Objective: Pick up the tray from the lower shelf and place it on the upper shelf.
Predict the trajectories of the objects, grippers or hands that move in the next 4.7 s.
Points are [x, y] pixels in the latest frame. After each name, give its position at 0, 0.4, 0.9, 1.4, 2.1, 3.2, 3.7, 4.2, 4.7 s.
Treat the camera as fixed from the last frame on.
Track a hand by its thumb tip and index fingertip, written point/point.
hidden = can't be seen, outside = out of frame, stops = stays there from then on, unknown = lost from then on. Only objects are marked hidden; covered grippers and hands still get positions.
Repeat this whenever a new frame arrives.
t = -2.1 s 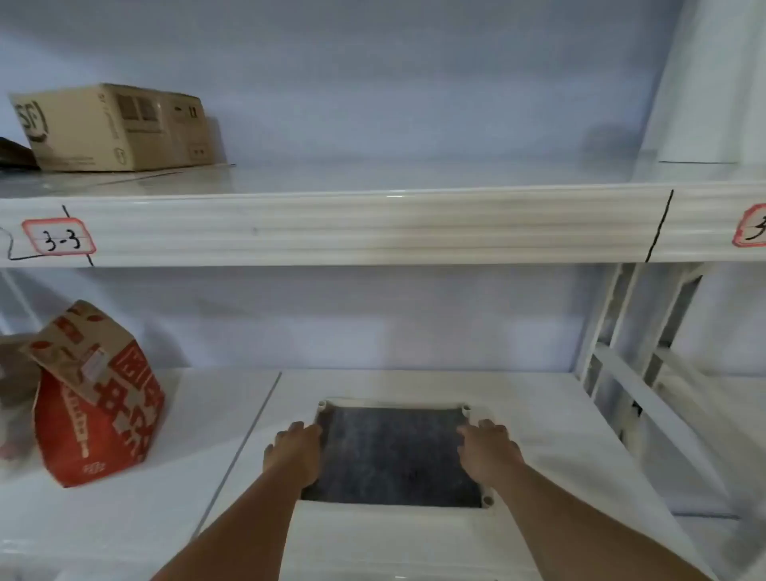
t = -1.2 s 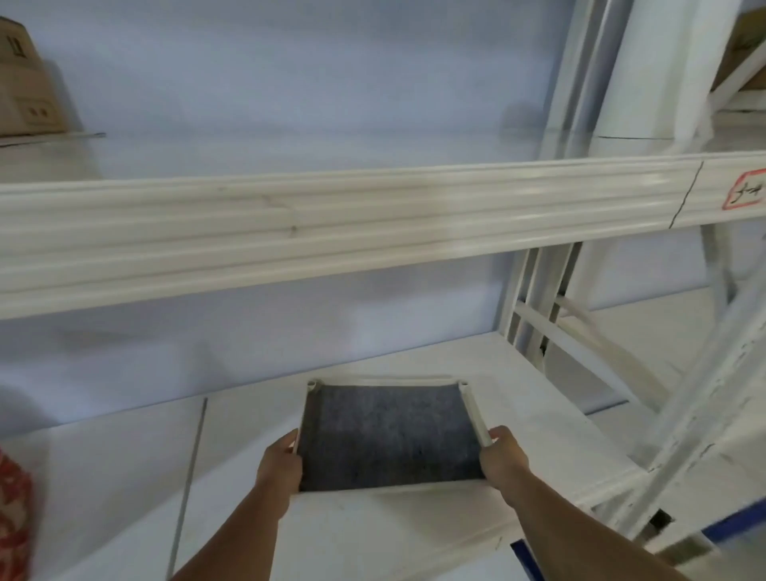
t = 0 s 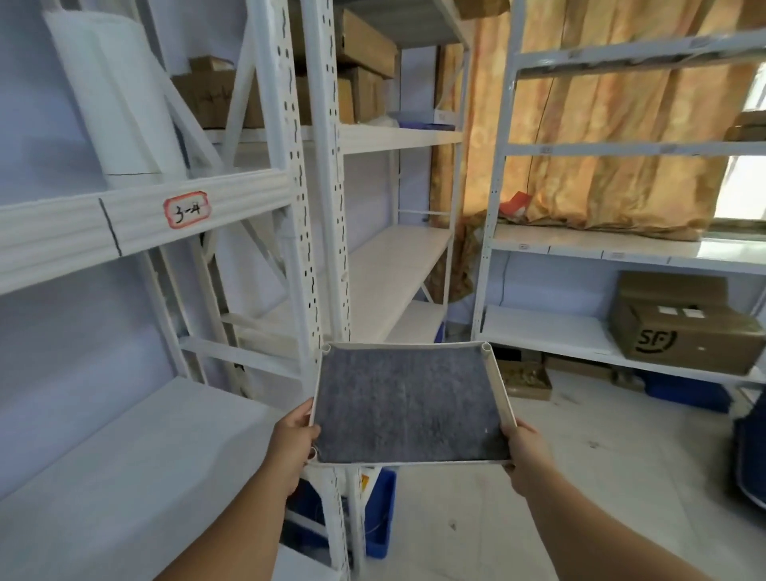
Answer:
shallow white tray with gray liner: [409, 404] [519, 372] [645, 324] [665, 263] [634, 208] [677, 157] [672, 141] [669, 127] [669, 133]
left hand: [314, 432]/[319, 396] [430, 382]/[428, 358] [544, 322]/[540, 314] [575, 262]/[570, 258] [571, 213]/[569, 210] [622, 165]/[628, 164] unknown
right hand: [503, 430]/[492, 419] [596, 406]/[588, 396] [728, 367]/[721, 347] [752, 291]/[748, 278] [697, 228]/[692, 222] [724, 171]/[722, 170] unknown

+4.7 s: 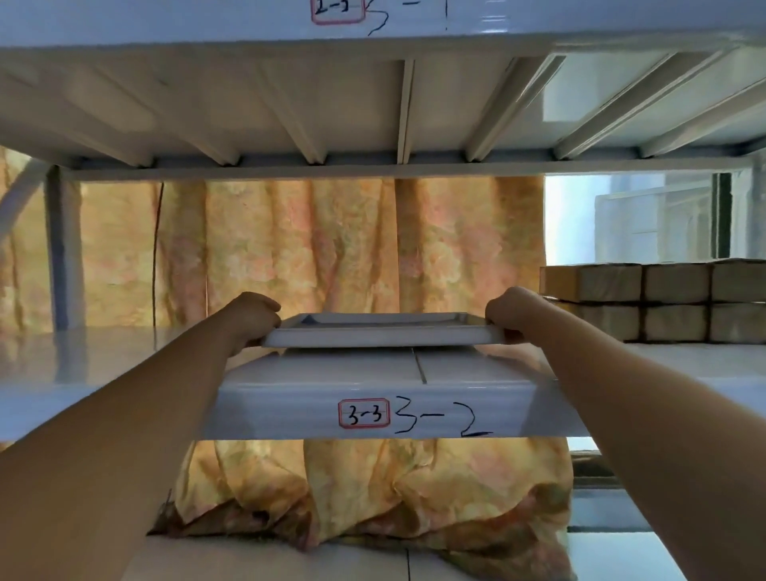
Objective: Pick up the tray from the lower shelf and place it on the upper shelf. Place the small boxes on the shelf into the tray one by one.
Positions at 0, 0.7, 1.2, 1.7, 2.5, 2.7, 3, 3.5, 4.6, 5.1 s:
small cardboard box: [598, 283] [598, 283] [598, 283] [598, 283] [599, 288] [594, 288] [567, 278] [514, 273] [307, 321] [305, 325]
small cardboard box: [676, 283] [676, 283] [676, 283] [676, 283] [658, 287] [657, 288] [647, 284] [626, 276] [419, 303] [384, 322]
left hand: [275, 323]/[280, 309] [274, 336]/[274, 329] [299, 314]/[296, 325] [437, 252]/[440, 245] [648, 249]/[595, 254] [640, 255]/[601, 263] [611, 241]/[576, 247] [565, 241]/[533, 246] [348, 292]/[324, 304] [341, 292]/[326, 314]
right hand: [492, 321]/[485, 322] [495, 333]/[493, 339] [488, 320]/[493, 321] [543, 266]/[531, 275] [629, 254]/[645, 262] [628, 257]/[634, 263] [606, 257]/[626, 259] [589, 261]/[612, 256] [385, 281]/[406, 285] [351, 299]/[375, 301]

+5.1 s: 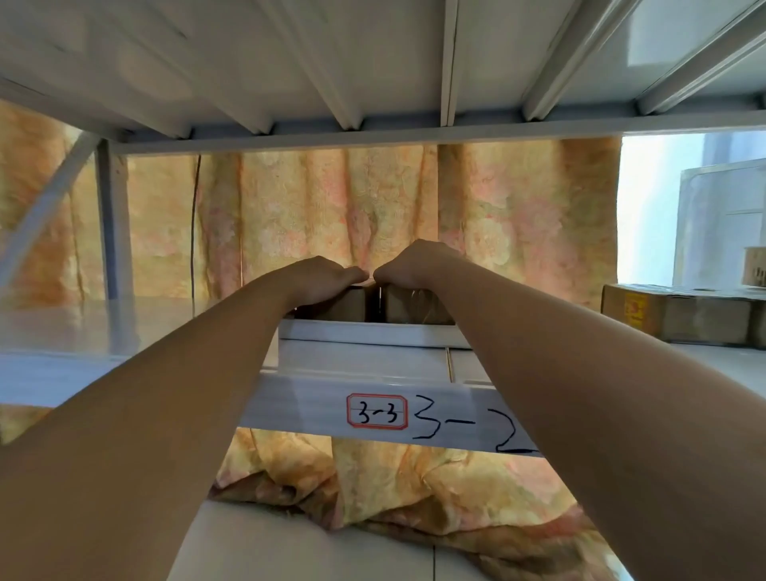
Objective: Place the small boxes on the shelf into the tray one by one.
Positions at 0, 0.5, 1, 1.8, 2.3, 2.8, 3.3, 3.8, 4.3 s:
small cardboard box: [332, 304] [347, 306] [326, 295] stops
small cardboard box: [414, 304] [406, 306] [398, 301] stops
small cardboard box: [755, 266] [755, 266] [755, 266] outside outside outside outside [616, 211] [483, 284]
small cardboard box: [676, 314] [676, 314] [676, 314] [673, 322] [652, 321] [663, 262] [603, 227] [471, 209] [387, 228]
left hand: [366, 269]/[350, 293] [361, 272]/[340, 302] [436, 228]/[436, 219] [751, 278]/[681, 277] [712, 285]/[675, 289] [740, 250]/[670, 207] [690, 228]/[645, 180] [537, 184]/[508, 160] [424, 196]/[406, 188]
right hand: [377, 277]/[404, 281] [371, 272]/[399, 298] [478, 226]/[490, 205] outside outside outside outside [580, 213]/[597, 190] [466, 270]/[486, 271]

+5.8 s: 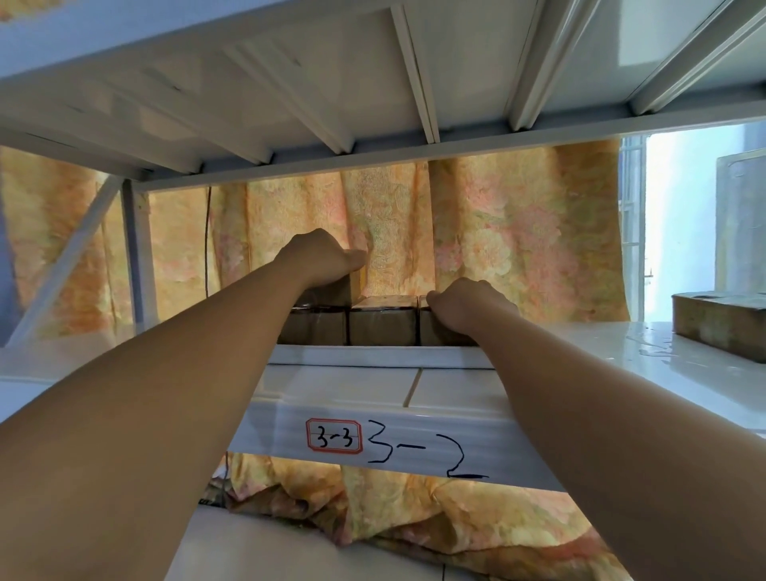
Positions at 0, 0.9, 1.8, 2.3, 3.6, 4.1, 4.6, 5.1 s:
small cardboard box: [722, 323] [722, 323] [722, 323] [722, 323] [748, 335] outside outside [643, 228]
left hand: [363, 254]/[341, 262] [357, 261]/[328, 268] [573, 247]/[580, 212] outside outside/[735, 285] outside/[740, 228] outside [715, 241]/[640, 200]
right hand: [435, 293]/[454, 298] [434, 292]/[456, 296] [638, 253]/[612, 246] outside outside outside outside outside

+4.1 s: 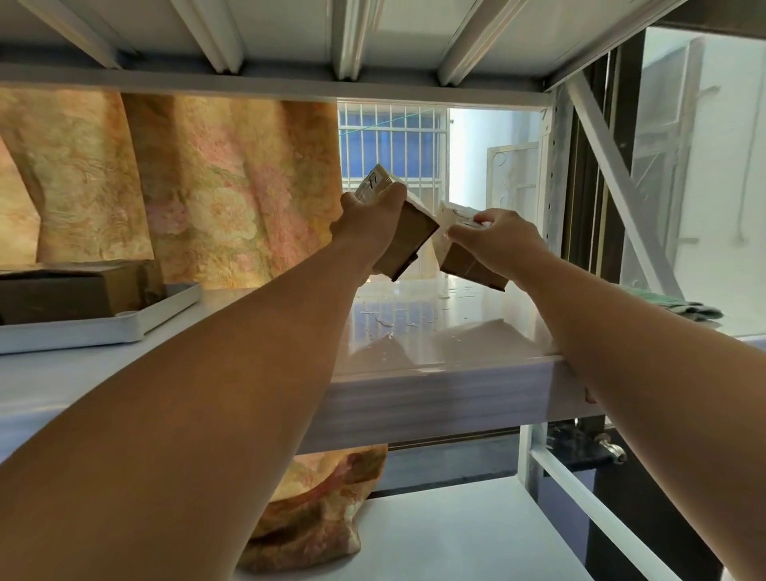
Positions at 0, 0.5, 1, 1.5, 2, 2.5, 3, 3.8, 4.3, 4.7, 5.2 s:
small cardboard box: [395, 228] [400, 238] [300, 191] [0, 187] outside outside outside outside outside outside outside
small cardboard box: [470, 252] [460, 245] [384, 187] [148, 202] [24, 222] [26, 228] [39, 249] [6, 249] [17, 244] [1, 237] [29, 238]
left hand: [408, 176]/[370, 195] [412, 208]/[404, 231] [333, 206]/[287, 161] [34, 164]/[13, 161] [3, 196]/outside [11, 213]/outside outside outside outside outside [40, 237]/[63, 194]
right hand: [446, 226]/[458, 231] [439, 222]/[455, 207] [343, 177]/[379, 165] [107, 158]/[186, 181] outside/[91, 199] outside/[86, 211] outside/[99, 210] outside/[82, 222] outside/[79, 218] [10, 245]/[71, 187] [157, 232]/[183, 197]

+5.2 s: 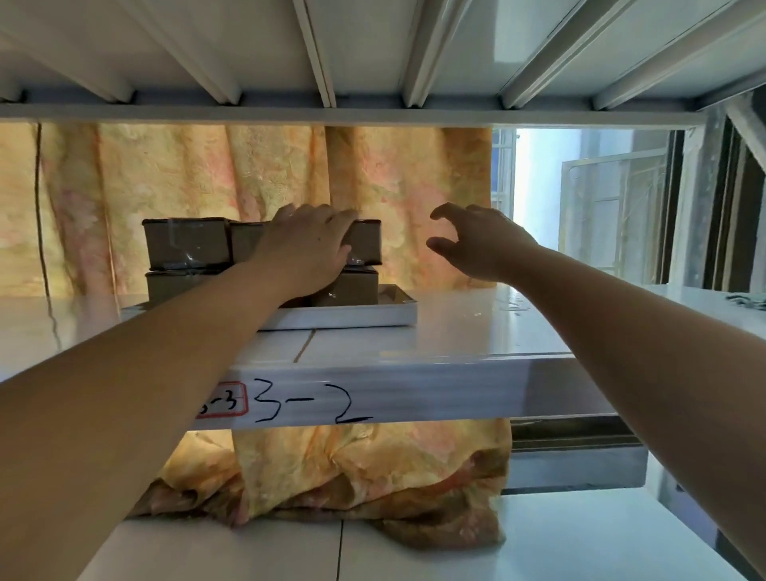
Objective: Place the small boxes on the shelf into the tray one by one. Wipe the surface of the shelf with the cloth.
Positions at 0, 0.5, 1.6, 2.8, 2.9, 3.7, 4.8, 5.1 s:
green cloth: [748, 301] [748, 301] [640, 313] [506, 317] [505, 317] [484, 313] [504, 319] [500, 306]
left hand: [349, 240]/[353, 208] [456, 215]/[425, 187] [647, 273]/[646, 268] [453, 276]/[475, 259] [452, 269]/[472, 254] [517, 314]/[505, 315] [512, 313]/[510, 309] [498, 313]/[516, 307]
right hand: [426, 238]/[432, 210] [525, 263]/[512, 233] [696, 288]/[699, 286] [662, 263]/[636, 258] [629, 260]/[596, 261] [542, 303]/[525, 305] [483, 312]/[495, 337] [477, 307]/[491, 331]

